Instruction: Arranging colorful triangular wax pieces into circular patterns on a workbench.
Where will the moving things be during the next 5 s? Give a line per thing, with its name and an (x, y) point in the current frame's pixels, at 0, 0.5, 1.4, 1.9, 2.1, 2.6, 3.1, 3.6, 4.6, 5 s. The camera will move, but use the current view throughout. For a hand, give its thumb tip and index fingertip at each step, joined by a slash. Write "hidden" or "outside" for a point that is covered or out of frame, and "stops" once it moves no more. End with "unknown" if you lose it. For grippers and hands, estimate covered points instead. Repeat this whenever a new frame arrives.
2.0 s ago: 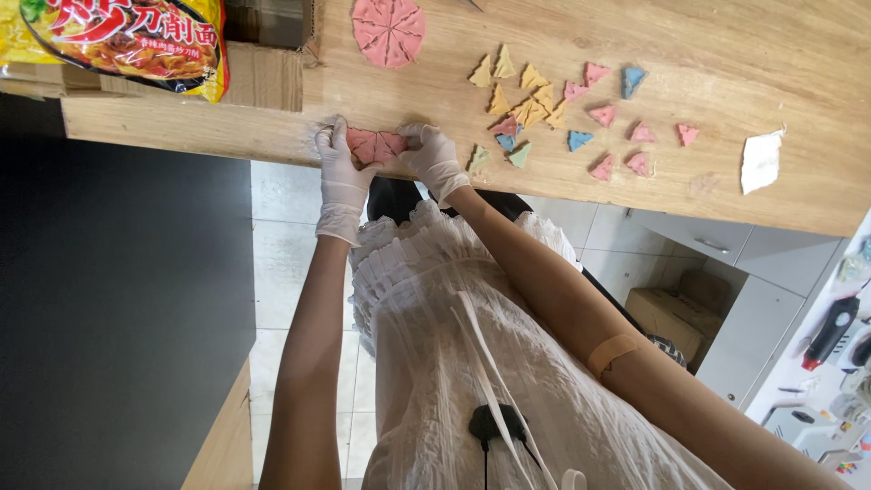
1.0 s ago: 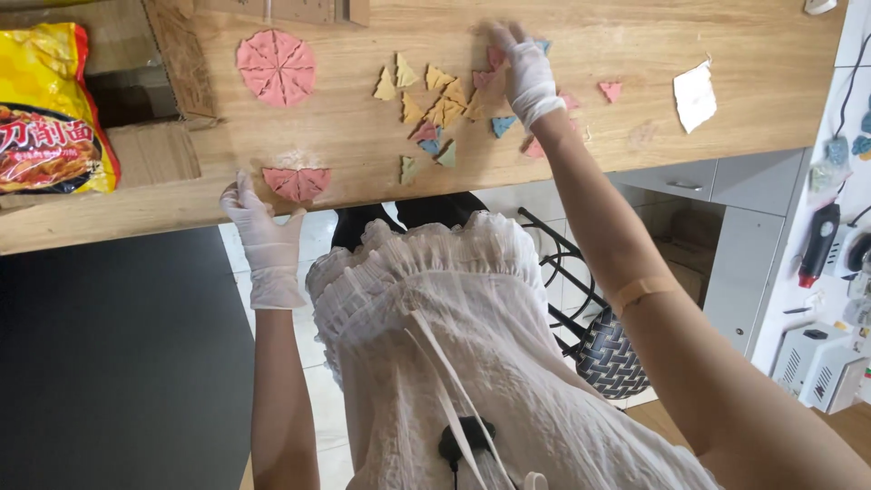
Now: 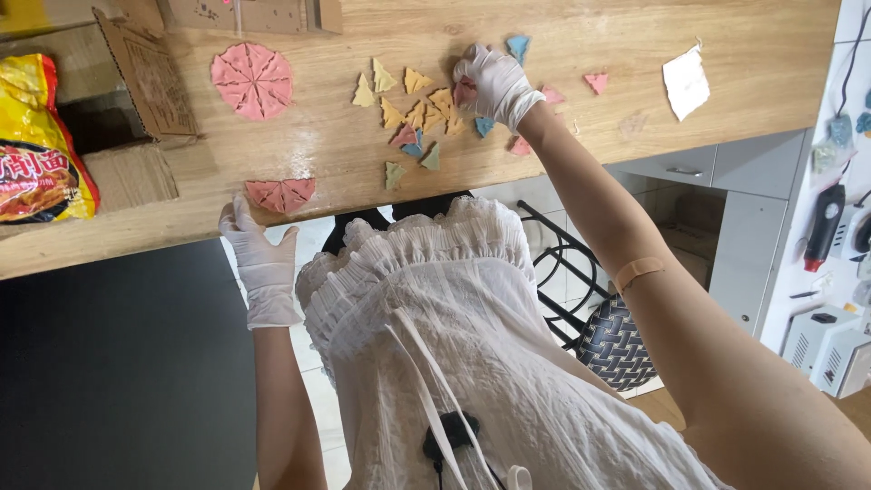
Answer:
pink wax triangle: (465, 90) (461, 79) (324, 182) (319, 188) (318, 184) (319, 184) (323, 187) (341, 183) (341, 183) (353, 180)
pink wax triangle: (463, 97) (427, 124) (356, 177) (332, 167) (329, 172) (327, 180) (328, 181) (352, 179) (352, 179) (359, 176)
pink wax triangle: (404, 136) (404, 136) (404, 136) (404, 136) (404, 136) (412, 167) (345, 175) (368, 185) (368, 185) (371, 173)
pink wax triangle: (596, 82) (596, 82) (596, 82) (596, 82) (596, 82) (596, 82) (596, 82) (596, 82) (405, 170) (387, 161)
left hand: (299, 228)/(237, 192) (287, 224)/(234, 186) (329, 187)/(325, 150) (329, 189)/(317, 148) (322, 186)/(324, 144) (320, 182)/(329, 150) (332, 191)/(329, 143) (334, 193)/(323, 138) (338, 190)/(337, 139) (352, 155)/(358, 140)
right hand: (460, 91)/(461, 73) (452, 90)/(453, 75) (353, 165)/(357, 147) (356, 161)/(353, 142) (349, 163)/(344, 146) (419, 168)/(408, 154) (353, 166)/(337, 140) (576, 117)/(574, 96) (409, 174)/(398, 144) (388, 171)/(374, 135)

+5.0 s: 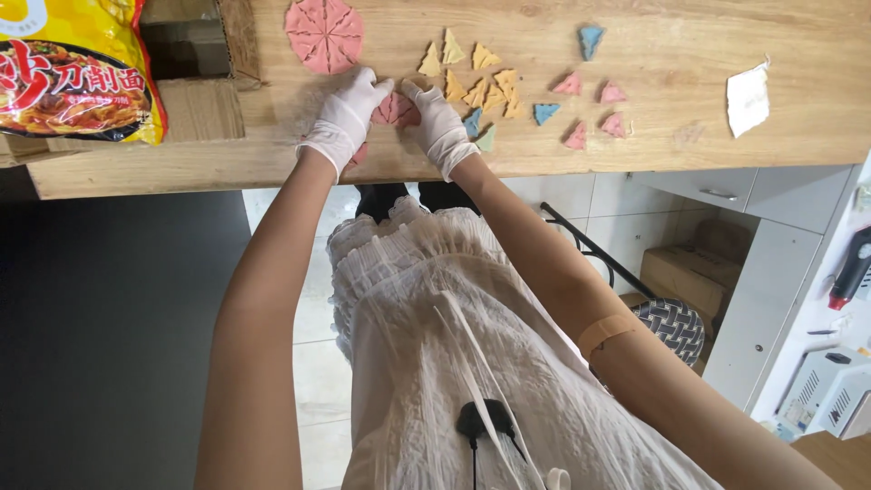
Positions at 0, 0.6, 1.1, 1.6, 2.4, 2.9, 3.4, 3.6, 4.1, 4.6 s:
pink wax half-circle of wedges: (358, 154) (358, 154) (358, 154) (344, 157) (343, 152) (340, 153) (339, 140) (337, 137) (331, 139) (392, 162)
pink wax triangle: (378, 114) (335, 121) (323, 127) (315, 131) (313, 125) (313, 124) (314, 113) (313, 109) (313, 111) (368, 136)
pink wax triangle: (386, 105) (342, 112) (328, 115) (324, 118) (319, 111) (319, 112) (321, 99) (320, 97) (320, 99) (379, 124)
pink wax triangle: (399, 105) (353, 113) (341, 117) (338, 121) (335, 114) (335, 116) (337, 103) (336, 100) (336, 104) (396, 128)
pink wax triangle: (410, 117) (372, 121) (361, 128) (358, 134) (354, 127) (352, 130) (353, 116) (352, 114) (350, 117) (405, 141)
left hand: (377, 100)/(385, 87) (345, 90)/(329, 97) (308, 123)/(331, 84) (343, 184)/(288, 109) (346, 178)/(294, 105) (341, 174)/(295, 102) (343, 165)/(290, 90) (338, 162)/(290, 89) (327, 161)/(292, 90) (405, 183)/(384, 149)
right hand: (410, 125)/(400, 85) (370, 136)/(362, 96) (364, 128)/(352, 99) (365, 179)/(376, 110) (350, 172)/(365, 106) (345, 173)/(359, 104) (347, 157)/(358, 92) (349, 159)/(358, 88) (348, 150)/(355, 87) (526, 108)/(532, 89)

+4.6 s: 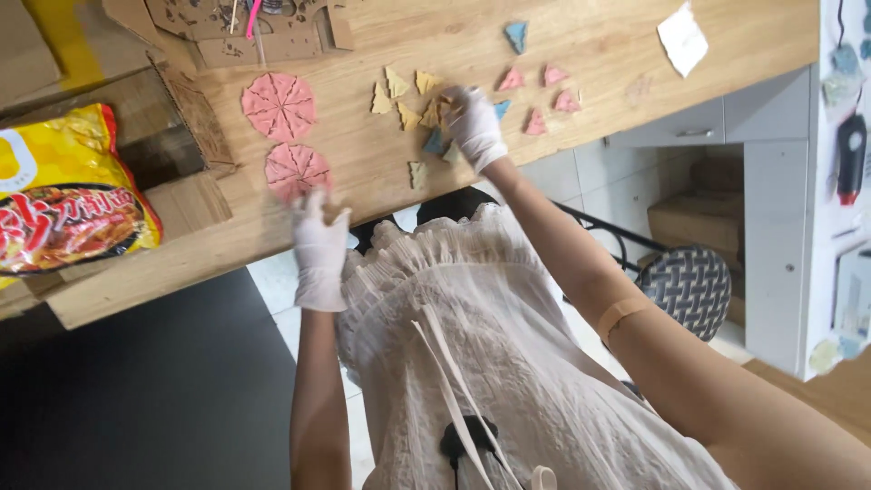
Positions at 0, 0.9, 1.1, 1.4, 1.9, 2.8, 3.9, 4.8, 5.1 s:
golden yellow wax triangle: (408, 117) (408, 135) (409, 148) (401, 177) (403, 171) (408, 169) (399, 174) hidden hidden
golden yellow wax triangle: (426, 82) (411, 123) (412, 133) (421, 145) (434, 163) (417, 165) (402, 183) stops
golden yellow wax triangle: (431, 114) (431, 114) hidden hidden hidden hidden (404, 157) (402, 179) (402, 179)
golden yellow wax triangle: (461, 95) (461, 95) (461, 95) (461, 95) (461, 95) (461, 95) (461, 95) (410, 114) (414, 122)
left hand: (349, 213)/(320, 187) (438, 159)/(412, 123) (435, 165)/(414, 132) (428, 191)/(407, 159) (420, 186)/(402, 152) (421, 187)/(405, 141) (398, 192)/(397, 148) (417, 190)/(392, 144) (419, 185)/(381, 149)
right hand: (443, 114)/(442, 95) (427, 125)/(417, 113) (426, 134)/(426, 118) (438, 148)/(436, 127) (442, 156)/(434, 132) (433, 166)/(421, 149) (416, 161)/(399, 144) (413, 121)/(423, 108) (418, 134)/(425, 124)

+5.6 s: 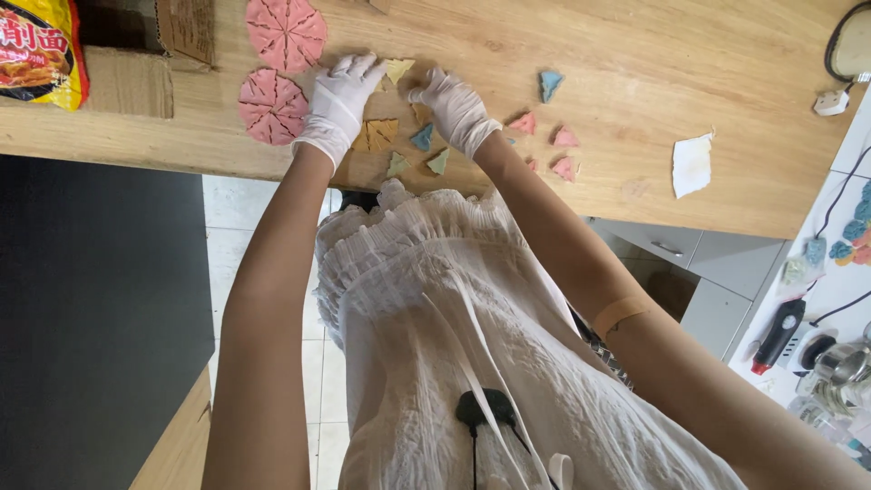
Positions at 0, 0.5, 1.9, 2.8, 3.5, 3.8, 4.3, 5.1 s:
pale yellow wax triangle: (377, 79) (360, 81) (403, 65) (352, 71) (345, 111) stops
pale yellow wax triangle: (397, 68) (397, 68) (397, 68) (397, 68) (397, 68) (401, 69) (359, 117) (352, 119)
golden yellow wax triangle: (359, 137) (359, 137) (359, 137) (359, 137) (359, 137) (359, 137) (359, 137) (339, 143)
golden yellow wax triangle: (365, 142) (365, 142) (365, 142) (365, 142) (365, 142) (365, 142) (365, 142) (349, 155)
golden yellow wax triangle: (415, 106) (389, 103) (378, 122) stops
golden yellow wax triangle: (475, 130) (475, 130) (464, 125) (334, 127) (331, 126) (331, 125) (339, 126) (332, 128)
left hand: (356, 91)/(381, 62) (357, 94)/(345, 71) (322, 100)/(319, 91) (332, 145)/(313, 112) (331, 142)/(309, 110) (338, 135)/(315, 93) (343, 161)/(308, 125) (359, 172)/(303, 110)
right hand: (440, 106)/(410, 93) (399, 111)/(395, 86) (464, 143)/(458, 115) (347, 81)/(329, 70) (354, 92)/(346, 86) (415, 59)/(416, 36) (371, 93)/(381, 85) (364, 180)/(383, 105)

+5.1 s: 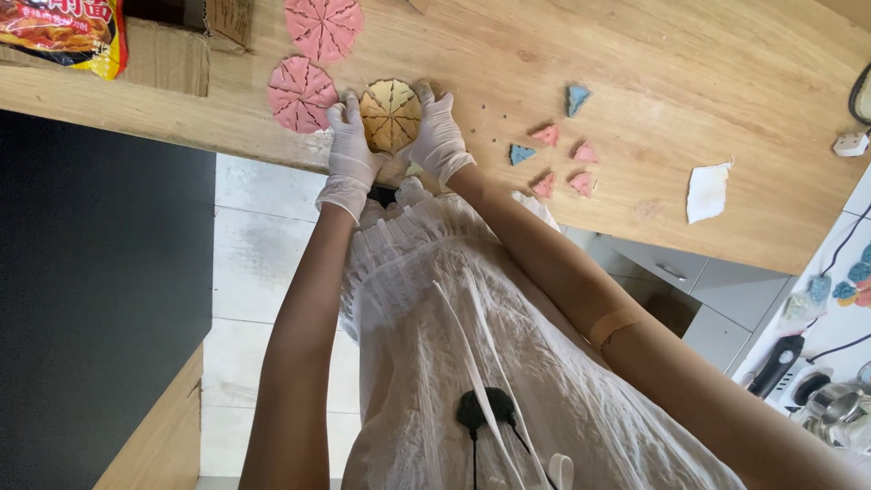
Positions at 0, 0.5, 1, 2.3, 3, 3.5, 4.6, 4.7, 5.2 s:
pale yellow wax triangle: (382, 94) (379, 90) (379, 60) (374, 32) (418, 42) stops
pale yellow wax triangle: (400, 95) (397, 92) (397, 64) (391, 32) (433, 43) stops
golden yellow wax triangle: (372, 125) (370, 122) (371, 93) (370, 67) (408, 75) stops
golden yellow wax triangle: (382, 137) (381, 134) (382, 107) (382, 77) (424, 88) stops
golden yellow wax triangle: (399, 139) (396, 136) (397, 108) (398, 76) (441, 87) stops
golden yellow wax triangle: (410, 110) (407, 107) (408, 79) (407, 45) (449, 56) stops
golden yellow wax triangle: (370, 108) (368, 104) (368, 73) (366, 47) (409, 58) stops
pale green wax triangle: (417, 162) (417, 162) (417, 162) (417, 162) (439, 160) (444, 158) (445, 143) (445, 144) (470, 120)
green and pink wax triangle: (459, 164) (459, 164) (459, 164) (459, 164) (476, 162) (527, 139) (512, 125) (502, 123) (493, 125)
left hand: (391, 155)/(343, 87) (386, 152)/(345, 88) (386, 122)/(348, 58) (397, 92)/(342, 35) (440, 176)/(440, 142) (453, 167)/(439, 140) (443, 163)/(429, 123) (447, 165)/(431, 119) (461, 136)/(458, 95)
right hand: (397, 162)/(422, 89) (392, 150)/(415, 82) (391, 124)/(419, 58) (394, 91)/(425, 35) (462, 174)/(491, 137) (517, 160)/(527, 129) (512, 137)/(512, 125) (511, 129)/(511, 121) (507, 114)/(508, 106)

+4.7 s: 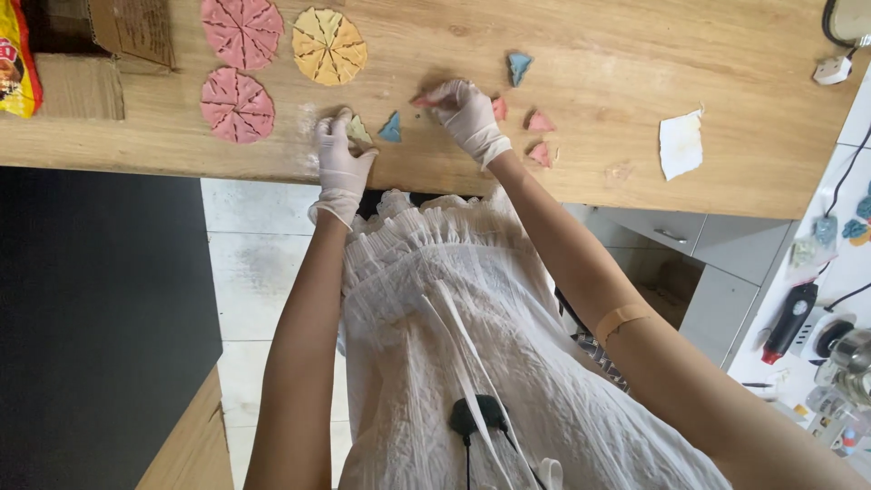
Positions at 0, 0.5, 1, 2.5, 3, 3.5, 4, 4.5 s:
pale green wax triangle: (358, 131) (377, 102) (390, 85) (417, 77) stops
green and pink wax triangle: (423, 102) (419, 106) (407, 81) (434, 77) stops
blue wax triangle: (391, 128) (391, 128) hidden (405, 125) (427, 125) (420, 128) (424, 98) (424, 97)
blue wax triangle: (462, 136) (462, 136) hidden (444, 91) (447, 90) (447, 90) (435, 82) (428, 80)
left hand: (377, 152)/(348, 108) (387, 122)/(373, 81) (400, 107)/(390, 65) (399, 134)/(399, 95) (441, 139)/(419, 121) (431, 143)/(420, 138) (425, 119)/(408, 102) (426, 132)/(421, 116)
right hand: (435, 107)/(432, 99) (430, 93)/(429, 84) (408, 90)/(415, 69) (450, 75)/(467, 89) (512, 124)/(512, 125) (489, 155)/(501, 128) (423, 110)/(438, 61) (465, 132)/(484, 92)

